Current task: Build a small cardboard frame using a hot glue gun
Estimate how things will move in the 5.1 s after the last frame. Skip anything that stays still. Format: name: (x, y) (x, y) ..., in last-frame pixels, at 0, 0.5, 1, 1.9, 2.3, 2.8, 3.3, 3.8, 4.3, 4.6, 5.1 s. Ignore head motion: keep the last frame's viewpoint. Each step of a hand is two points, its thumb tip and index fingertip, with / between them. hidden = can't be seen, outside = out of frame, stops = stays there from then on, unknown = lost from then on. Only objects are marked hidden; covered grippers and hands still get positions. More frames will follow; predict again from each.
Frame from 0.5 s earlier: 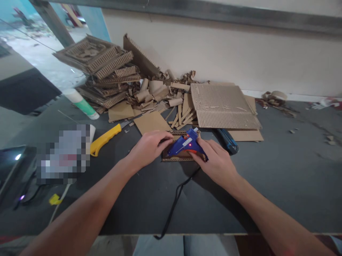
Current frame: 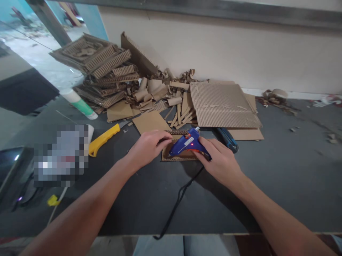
blue hot glue gun: (190, 144) (195, 143) (200, 143) (212, 140) (216, 139) (225, 138) (223, 133) (214, 135) (208, 139) (211, 136) (203, 142)
thin corrugated cardboard strip: hidden hidden (179, 142) (182, 140) (182, 140) (183, 139) (187, 148) (186, 155) (187, 156) stops
left hand: (170, 141)/(172, 140) (170, 140)/(172, 140) (170, 140)/(172, 140) (170, 140)/(172, 140) (170, 140)/(172, 140) (170, 140)/(172, 140) (172, 147)/(173, 148) (174, 155)/(175, 156) (174, 157)/(174, 157) (173, 160)/(174, 160) (173, 159)/(175, 161)
right hand: (197, 150)/(197, 140) (202, 149)/(202, 140) (207, 147)/(206, 138) (219, 145)/(217, 137) (226, 143)/(221, 134) (234, 142)/(228, 134) (217, 142)/(221, 137) (209, 144)/(211, 144) (204, 147)/(209, 147) (206, 145)/(209, 145) (201, 149)/(207, 149)

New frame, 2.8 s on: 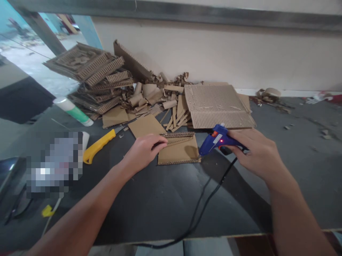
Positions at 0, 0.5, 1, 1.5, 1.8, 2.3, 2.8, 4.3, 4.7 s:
blue hot glue gun: (219, 139) (217, 134) (209, 137) (203, 141) (206, 138) (198, 144) (200, 145) (197, 146) (201, 146)
thin corrugated cardboard strip: (178, 142) (183, 151) (182, 158) (183, 160) (182, 159) (181, 161) stops
left hand: (165, 144)/(167, 144) (167, 151)/(169, 151) (169, 159)/(171, 160) (169, 161)/(170, 161) (169, 164)/(170, 164) (168, 163)/(171, 165) (169, 163)/(171, 166) (165, 167)/(162, 165) (166, 166)/(162, 166)
right hand: (228, 143)/(222, 136) (211, 144)/(216, 139) (204, 146)/(207, 146) (199, 150)/(205, 149) (201, 147)/(204, 147) (196, 152)/(202, 151) (199, 154)/(203, 152) (196, 157)/(202, 151) (200, 158)/(203, 152)

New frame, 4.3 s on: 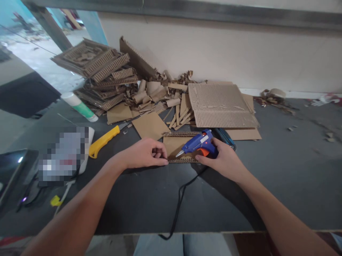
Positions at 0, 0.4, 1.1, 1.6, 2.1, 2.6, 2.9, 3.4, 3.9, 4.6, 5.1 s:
blue hot glue gun: (200, 144) (204, 144) (201, 144) (200, 144) (205, 140) (218, 131) (220, 129) (219, 129) (210, 133) (208, 133) (218, 128)
thin corrugated cardboard strip: hidden hidden hidden hidden hidden hidden hidden hidden (170, 113) (165, 116) (159, 119)
left hand: (168, 163)/(165, 161) (168, 163)/(164, 162) (168, 166)/(165, 159) (162, 164)/(164, 160) (163, 163)/(164, 160) (165, 149)/(162, 148) (165, 142)/(160, 143) (169, 123)/(167, 122) (169, 119)/(167, 119) unknown
right hand: (198, 155)/(204, 149) (202, 156)/(205, 150) (198, 159)/(203, 148) (198, 158)/(202, 147) (199, 154)/(205, 147) (208, 140)/(216, 141) (211, 138)/(217, 140) (209, 138)/(216, 141) (204, 142)/(210, 143) (202, 143)/(207, 144) (209, 136)/(214, 139)

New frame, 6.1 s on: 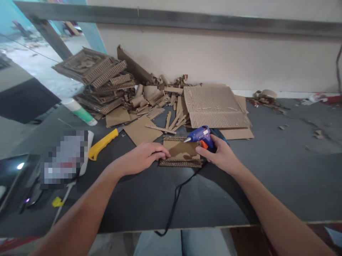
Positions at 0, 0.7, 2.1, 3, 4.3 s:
blue hot glue gun: (201, 137) (200, 142) (198, 145) (198, 144) (206, 132)
left hand: (166, 153)/(170, 159) (172, 160)/(171, 164) (170, 163)/(169, 166) (169, 164)/(169, 163) (168, 158)/(167, 159)
right hand: (197, 148)/(199, 144) (197, 158)/(201, 152) (195, 158)/(200, 154) (195, 158)/(200, 153) (200, 142)/(204, 141)

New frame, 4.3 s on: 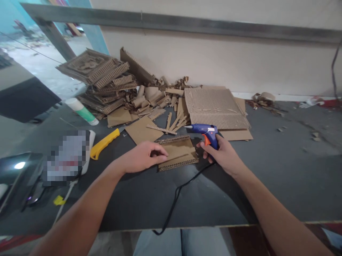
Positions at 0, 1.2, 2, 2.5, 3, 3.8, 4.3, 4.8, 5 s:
blue hot glue gun: (206, 133) (181, 146) (178, 148) (185, 147) (191, 147) (196, 145) (198, 143) (202, 143) (205, 141)
thin corrugated cardboard strip: (177, 157) (173, 139) (174, 139) (177, 138) stops
left hand: (169, 158)/(168, 159) (166, 143)/(168, 144) stops
right hand: (200, 143)/(204, 142) (185, 153)/(185, 145) (185, 157)/(183, 146) (192, 154)/(191, 146) (198, 153)/(196, 144) (201, 152)/(202, 142) (204, 150)/(204, 141) (207, 148)/(207, 138) (209, 146)/(209, 138)

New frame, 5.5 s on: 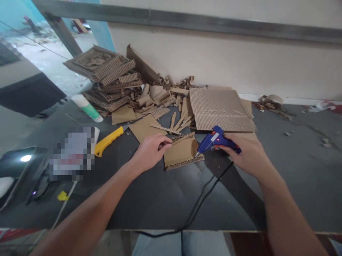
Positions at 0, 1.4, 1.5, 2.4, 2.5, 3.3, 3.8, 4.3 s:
blue hot glue gun: (216, 140) (212, 138) (210, 139) (207, 141) (207, 141) (204, 142) (205, 140) (204, 143)
thin corrugated cardboard strip: (182, 139) (186, 156) (186, 157) (186, 158) (186, 158) (186, 161) stops
left hand: (170, 144)/(172, 144) (174, 159)/(175, 160) (174, 161)/(176, 162) (174, 161)/(175, 163) (174, 161)/(175, 164) (177, 163)/(175, 169) (179, 162)/(178, 166) (179, 163)/(176, 164)
right hand: (222, 145)/(222, 137) (206, 145)/(211, 147) (205, 146)/(210, 147) (202, 148)/(208, 148) (202, 148)/(208, 148) (200, 149)/(207, 148) (201, 149)/(206, 147) (200, 152)/(202, 146)

